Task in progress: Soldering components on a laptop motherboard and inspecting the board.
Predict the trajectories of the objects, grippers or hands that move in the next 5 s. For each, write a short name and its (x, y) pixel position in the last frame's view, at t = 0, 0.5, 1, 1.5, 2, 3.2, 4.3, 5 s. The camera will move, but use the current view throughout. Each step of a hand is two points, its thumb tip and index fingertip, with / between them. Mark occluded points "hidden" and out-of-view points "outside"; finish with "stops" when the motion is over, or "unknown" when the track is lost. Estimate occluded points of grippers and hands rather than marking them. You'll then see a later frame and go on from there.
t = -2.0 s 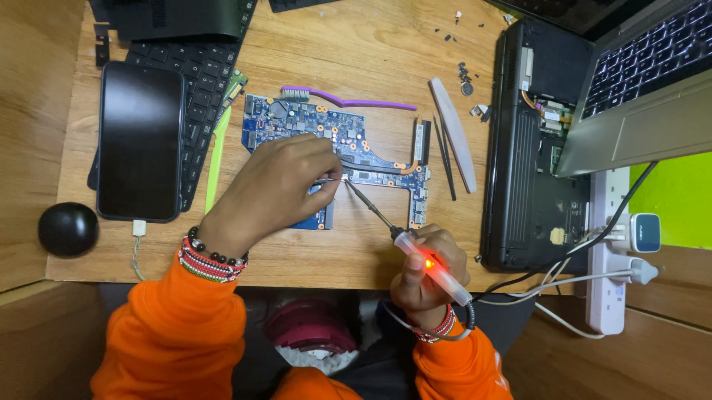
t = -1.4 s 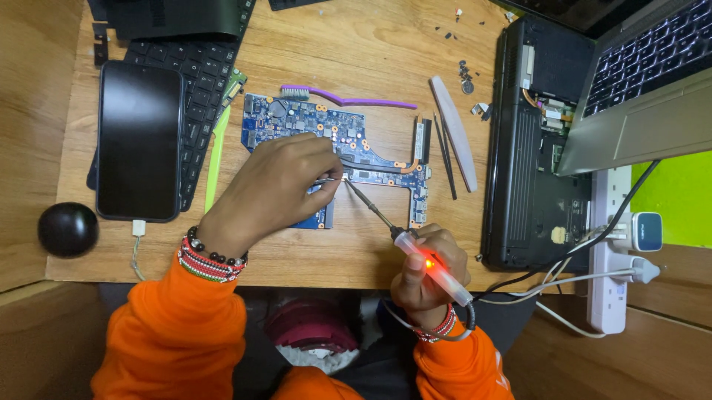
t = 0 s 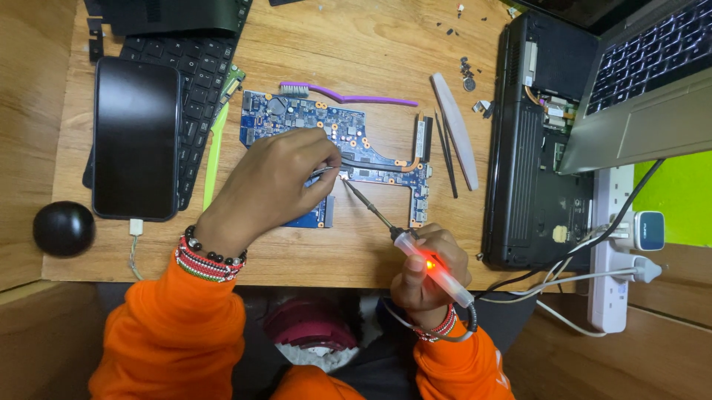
soldering iron with glowing translucent handle: (411, 247) (418, 256) (425, 254) (425, 253) (434, 237) (431, 196) (423, 197) (410, 240)
small bundle of solder wire: (319, 172) (304, 150) (286, 133) (285, 132) (298, 133) (360, 207) (362, 198) (305, 131)
left hand: (336, 168)/(331, 169) (320, 138)/(320, 140) (297, 117)/(302, 107) (295, 117)/(299, 107) (326, 127)/(312, 122) (382, 224)/(377, 208) (377, 209)/(393, 190) (317, 131)/(323, 122)
right hand: (416, 258)/(419, 251) (425, 265)/(425, 263) (434, 273)/(425, 268) (433, 269)/(430, 263) (442, 255)/(456, 244) (402, 218)/(412, 212) (400, 217)/(401, 218) (409, 271)/(414, 242)

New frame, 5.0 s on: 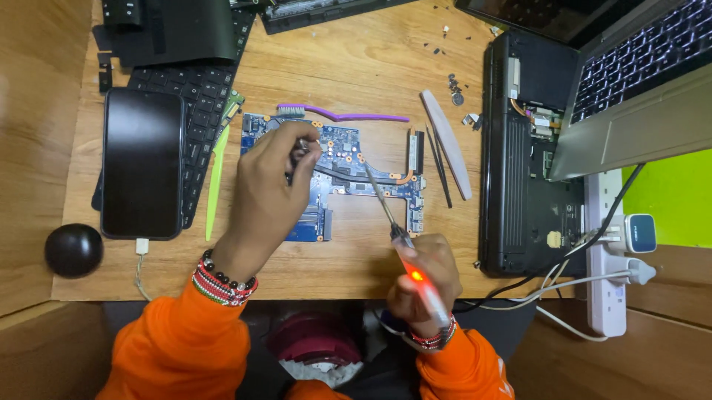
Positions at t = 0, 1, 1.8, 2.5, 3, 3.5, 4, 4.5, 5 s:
small bundle of solder wire: (300, 150) (316, 173) stops
left hand: (312, 150)/(317, 141) (330, 178)/(331, 172) stops
right hand: (405, 281)/(409, 252) (417, 271)/(426, 263) (419, 268)/(425, 264) stops

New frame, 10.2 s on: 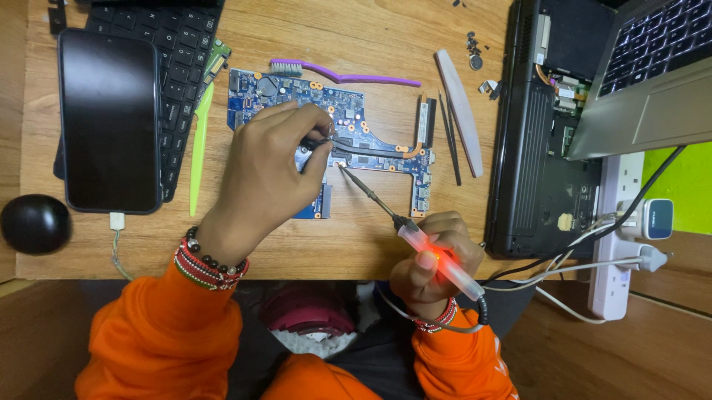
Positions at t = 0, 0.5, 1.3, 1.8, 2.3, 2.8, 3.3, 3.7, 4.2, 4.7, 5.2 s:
soldering iron with glowing translucent handle: (413, 236) (413, 236) (414, 239) (464, 206) (474, 192) (486, 211) (458, 208) (462, 217) (428, 194) (383, 239) (418, 213)
small bundle of solder wire: (315, 141) (315, 141) (314, 140) (349, 199) (377, 185) stops
blue laptop motherboard: (337, 140) (337, 140) (337, 140) (337, 140) (337, 140) (333, 133) (211, 9) (273, 30) (311, 65) (321, 79) (325, 87)
purple toothbrush: (343, 78) (343, 78) (343, 78) (343, 78) (343, 78) (343, 78) (431, 76) (433, 59) stops
left hand: (324, 146)/(329, 139) (324, 146)/(327, 138) (323, 145)/(327, 138) (370, 207)/(370, 202) (380, 174)/(392, 124) (384, 155)/(404, 133) (108, 25)/outside outside (249, 5)/outside (262, 12)/outside (278, 16)/outside
right hand: (427, 255)/(435, 245) (426, 255)/(434, 246) (429, 259)/(436, 248) (452, 231)/(469, 220) (455, 218)/(468, 200) (465, 225)/(480, 209) (449, 212)/(464, 205) (448, 247)/(463, 234) (422, 207)/(441, 204) (376, 258)/(406, 250) (402, 227)/(428, 227)

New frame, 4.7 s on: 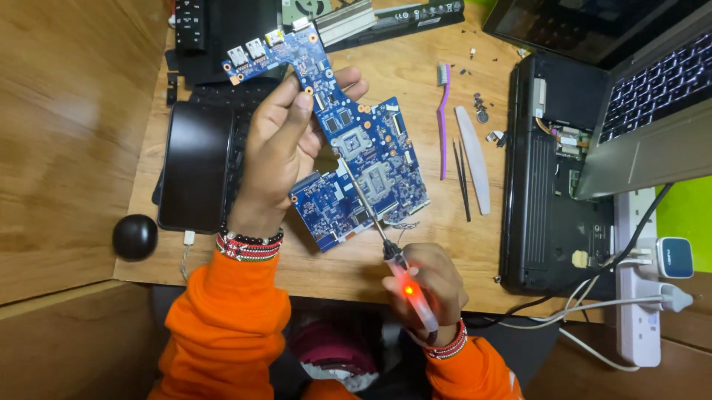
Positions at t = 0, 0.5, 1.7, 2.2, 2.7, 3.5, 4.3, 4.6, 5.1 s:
soldering iron with glowing translucent handle: (396, 264) (425, 242) (413, 242) stops
left hand: (307, 95)/(330, 68) (318, 96)/(339, 77) (318, 99)/(350, 86) (321, 102)/(354, 88) stops
right hand: (390, 281)/(416, 275) (412, 254)/(434, 254) (419, 262)/(434, 250) stops

